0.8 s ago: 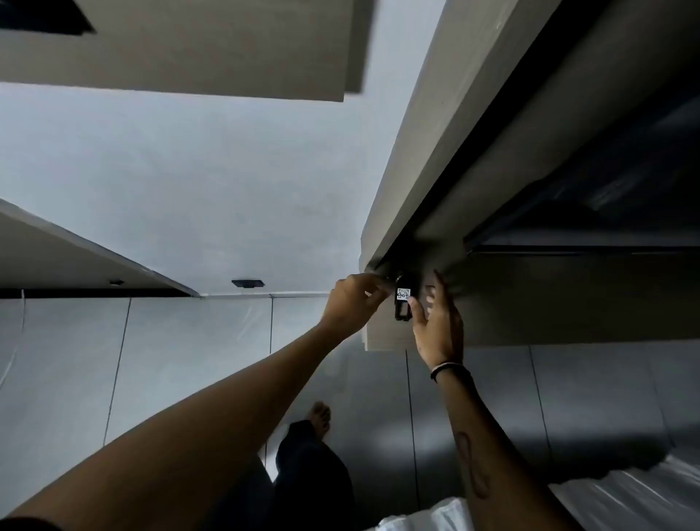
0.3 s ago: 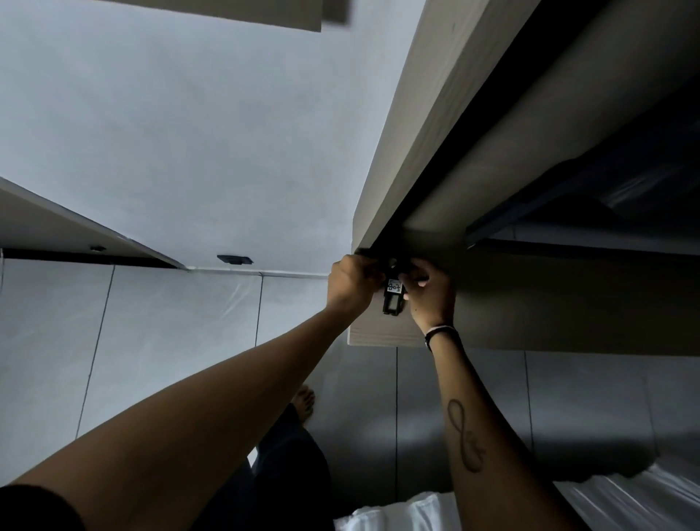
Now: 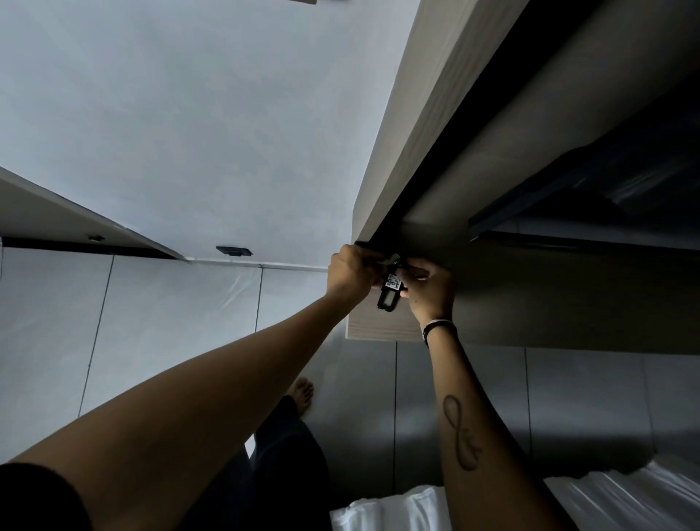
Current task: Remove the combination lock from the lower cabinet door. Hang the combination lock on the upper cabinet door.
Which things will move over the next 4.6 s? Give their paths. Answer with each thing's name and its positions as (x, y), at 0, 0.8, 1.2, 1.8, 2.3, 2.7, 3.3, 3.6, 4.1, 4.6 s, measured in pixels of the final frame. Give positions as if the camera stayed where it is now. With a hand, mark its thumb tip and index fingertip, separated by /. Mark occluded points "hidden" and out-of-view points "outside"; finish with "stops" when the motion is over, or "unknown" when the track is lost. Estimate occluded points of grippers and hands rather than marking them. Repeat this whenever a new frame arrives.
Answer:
black key fob with QR label and key ring (the task's combination lock): (392, 284) (350, 296) (245, 280) outside hidden hidden hidden hidden hidden hidden
left hand: (378, 268)/(379, 259) (341, 275)/(341, 272) (236, 257)/(234, 250) outside unknown
right hand: (399, 273)/(405, 265) (357, 279)/(360, 270) (249, 262)/(262, 255) outside unknown

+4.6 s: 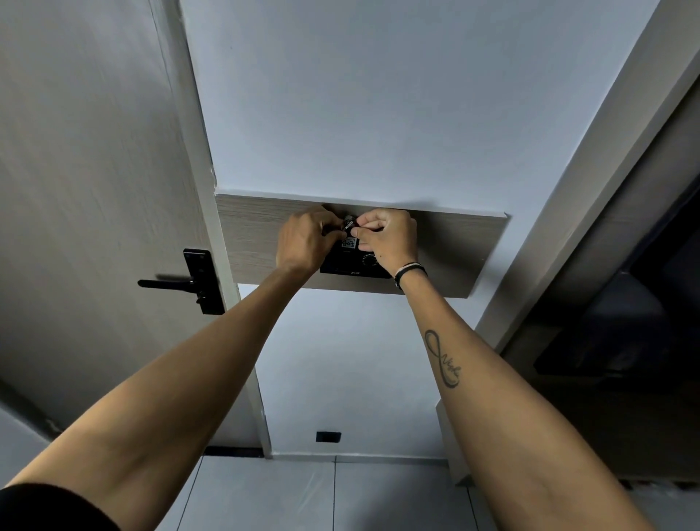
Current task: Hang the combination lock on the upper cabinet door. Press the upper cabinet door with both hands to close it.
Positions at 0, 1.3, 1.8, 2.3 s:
left hand: (342, 230)/(340, 224) (327, 223)/(330, 221) (334, 227)/(319, 186) (329, 233)/(312, 194)
right hand: (356, 233)/(360, 227) (364, 224)/(367, 230) (376, 231)/(393, 196) (378, 242)/(404, 201)

